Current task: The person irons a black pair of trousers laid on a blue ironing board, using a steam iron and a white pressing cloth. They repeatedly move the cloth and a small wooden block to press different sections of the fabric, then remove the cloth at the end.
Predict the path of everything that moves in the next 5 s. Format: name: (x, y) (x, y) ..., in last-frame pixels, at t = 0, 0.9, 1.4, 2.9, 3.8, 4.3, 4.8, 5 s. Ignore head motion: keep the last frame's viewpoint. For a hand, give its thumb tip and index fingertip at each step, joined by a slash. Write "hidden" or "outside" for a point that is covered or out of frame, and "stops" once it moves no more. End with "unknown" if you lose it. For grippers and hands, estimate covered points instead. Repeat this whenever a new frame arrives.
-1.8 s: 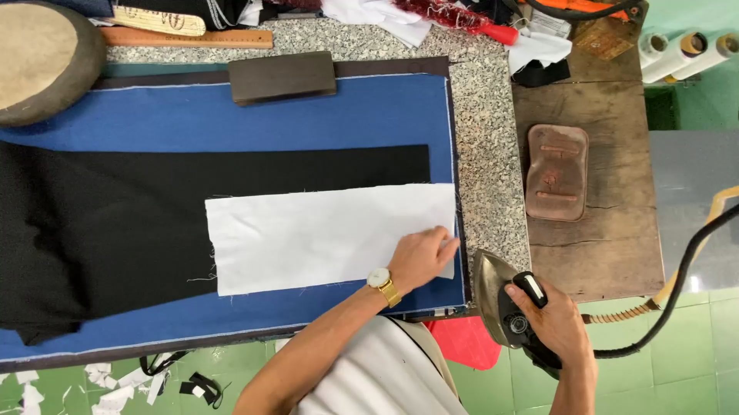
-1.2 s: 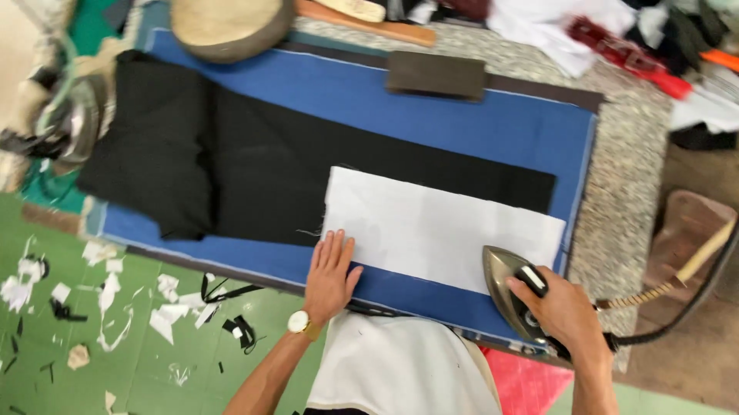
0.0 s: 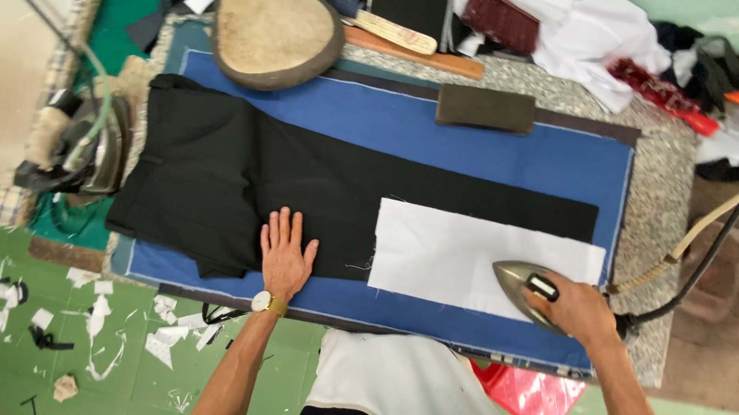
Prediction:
steam iron: (543, 297) (438, 261) (583, 300) (478, 281) (602, 307) (573, 304) (529, 297) (545, 298)
dark wooden block: (485, 108) (485, 108) (485, 108) (485, 108) (476, 264) (393, 266) (383, 265) (386, 265)
left hand: (316, 241)/(298, 213) (335, 237)/(327, 208) (339, 237)/(328, 209) (442, 164)/(436, 129) (456, 289)/(464, 241) (376, 290)/(388, 249) (365, 283)/(375, 244) (369, 286)/(377, 244)
right hand: (525, 291)/(539, 279) (395, 256)/(411, 251) (563, 280)/(576, 283) (437, 305)/(445, 298) (561, 315)/(567, 313) (526, 315)/(535, 309) (488, 319)/(497, 309) (503, 316)/(514, 310)

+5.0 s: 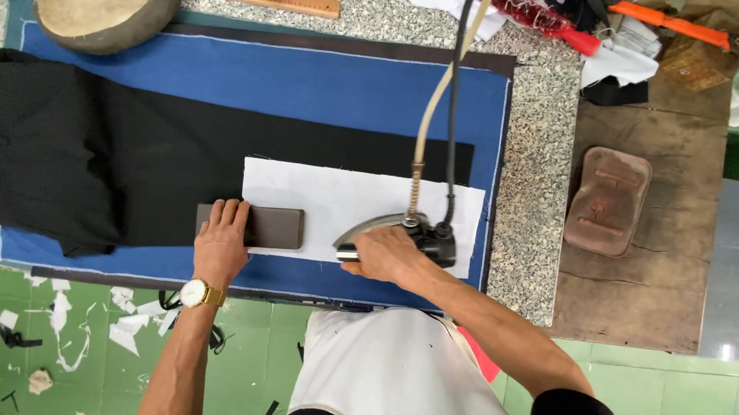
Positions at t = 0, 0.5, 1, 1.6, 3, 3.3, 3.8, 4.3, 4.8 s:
steam iron: (395, 242) (493, 250) (421, 244) (414, 240) (512, 270) (445, 226) (301, 180) (294, 176) (423, 199)
dark wooden block: (251, 226) (251, 225) (251, 225) (250, 225) (364, 245) (321, 246) stops
left hand: (243, 250)/(245, 206) (243, 249)/(246, 206) (245, 250)/(246, 205) (246, 250)/(246, 205) (349, 269)/(358, 227) (283, 234)/(268, 202) (261, 205)/(254, 175) (226, 212)/(212, 195) (226, 214)/(213, 196)
right hand: (346, 263)/(367, 257) (447, 260)/(462, 258) (360, 265)/(383, 258) (363, 259)/(382, 254) (484, 238)/(515, 261) (406, 215)/(435, 226) (251, 198)/(280, 194) (244, 196)/(268, 190) (374, 220)/(392, 220)

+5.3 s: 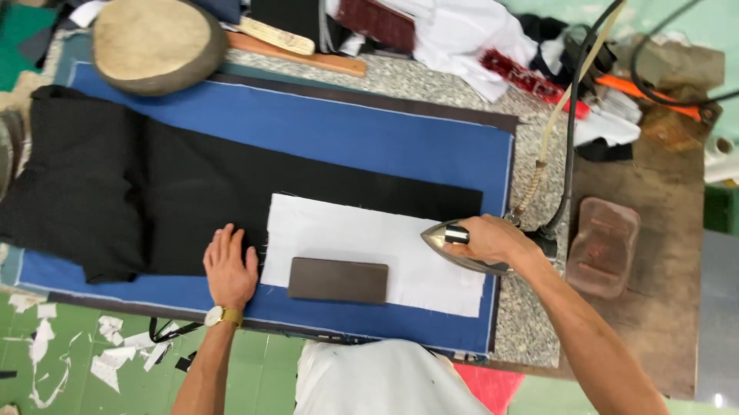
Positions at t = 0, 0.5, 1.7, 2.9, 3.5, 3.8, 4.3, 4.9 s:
steam iron: (483, 244) (357, 220) (485, 249) (311, 222) (425, 243) (485, 252) (491, 254) (424, 248)
dark wooden block: (338, 280) (338, 280) (338, 280) (338, 280) (340, 281) (339, 280) (367, 237) (276, 218)
left hand: (252, 247)/(241, 231) (250, 248)/(239, 231) (250, 249)/(240, 232) (249, 249)/(239, 233) (328, 284)/(314, 249) (340, 301)/(352, 264) (365, 257)/(381, 221) (272, 231)/(288, 200)
right hand: (445, 247)/(462, 252) (309, 240)/(328, 224) (453, 239)/(473, 251) (262, 239)/(289, 236) (382, 249)/(399, 252) (447, 252)/(463, 257) (448, 250)/(466, 258) (374, 268)/(390, 259)

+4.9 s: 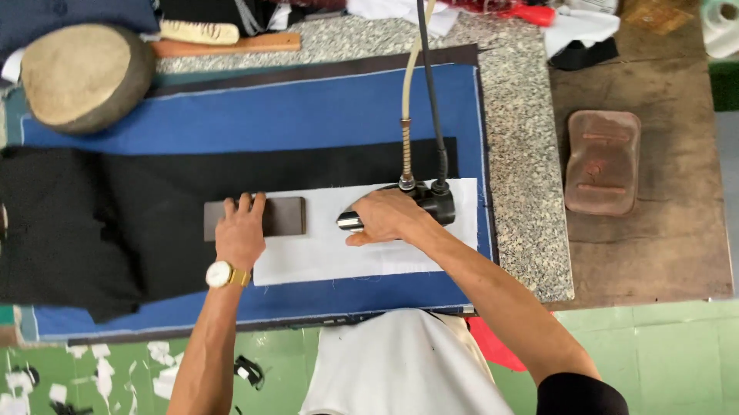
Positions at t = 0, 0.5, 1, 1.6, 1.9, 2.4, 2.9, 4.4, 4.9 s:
steam iron: (398, 212) (363, 247) (406, 244) (309, 260) (314, 261) (434, 255) (447, 253) (409, 203) (366, 208)
left hand: (251, 231)/(259, 197) (255, 239)/(260, 197) (260, 238)/(265, 197) (255, 237)/(265, 199) (253, 231)/(262, 201) (260, 246)/(261, 201) stops
right hand: (350, 246)/(368, 231) (314, 282)/(335, 268) (361, 269)/(381, 260) (249, 300)/(272, 275) (260, 291)/(282, 279) (384, 274)/(401, 262) (402, 266)/(414, 254) (361, 220)/(373, 212) (317, 223)/(333, 215)

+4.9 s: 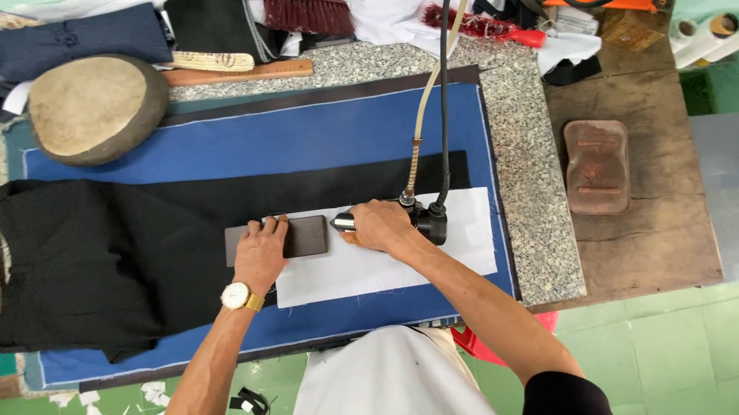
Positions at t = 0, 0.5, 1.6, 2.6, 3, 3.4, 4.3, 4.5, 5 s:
steam iron: (390, 221) (450, 218) (562, 212) (624, 175) (619, 178) (619, 178) (619, 178) (617, 177) (621, 183)
white pressing cloth: (383, 251) (383, 251) (383, 251) (383, 251) (387, 245) (382, 247) (368, 189) stops
dark wooden block: (277, 240) (275, 241) (433, 202) (433, 107) stops
left hand: (284, 264)/(282, 221) (284, 264)/(282, 221) (436, 221)/(445, 183) (398, 169)/(397, 161) (280, 234)/(277, 216) (273, 233)/(273, 230) (267, 226)/(248, 215) (255, 254)/(235, 248) (245, 283)/(224, 279)
right hand: (346, 239)/(359, 231) (408, 221)/(422, 216) (540, 196)/(564, 211) (616, 144)/(627, 144) (485, 196)/(482, 180) (480, 197)/(480, 193) (609, 151)/(635, 131) (627, 168)/(659, 148) (615, 159)/(629, 174)

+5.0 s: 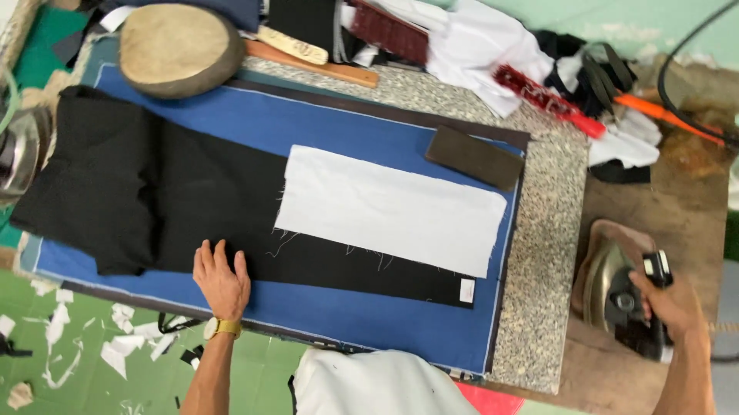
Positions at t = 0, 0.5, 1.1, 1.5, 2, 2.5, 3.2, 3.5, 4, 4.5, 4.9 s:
steam iron: (629, 300) (536, 286) (330, 195) (381, 201) (489, 221) (404, 211) (338, 177) (393, 191) (449, 217) (446, 217) (402, 210)
left hand: (239, 253)/(222, 242) (229, 253)/(212, 239) (230, 251)/(214, 240) (226, 252)/(211, 239) (225, 251)/(210, 239) (227, 251)/(211, 238) (225, 250)/(209, 239) (226, 251)/(209, 239) (231, 252)/(207, 236) (222, 248)/(201, 233) (189, 200)/(173, 182)
right hand: (632, 273)/(641, 294) (519, 259)/(534, 256) (280, 190)/(305, 189) (337, 177)/(363, 196) (468, 190)/(495, 210) (366, 223)/(389, 216) (300, 161)/(329, 167) (364, 167)/(391, 175) (431, 186)/(454, 196) (424, 188)/(449, 195) (364, 196)/(394, 204)

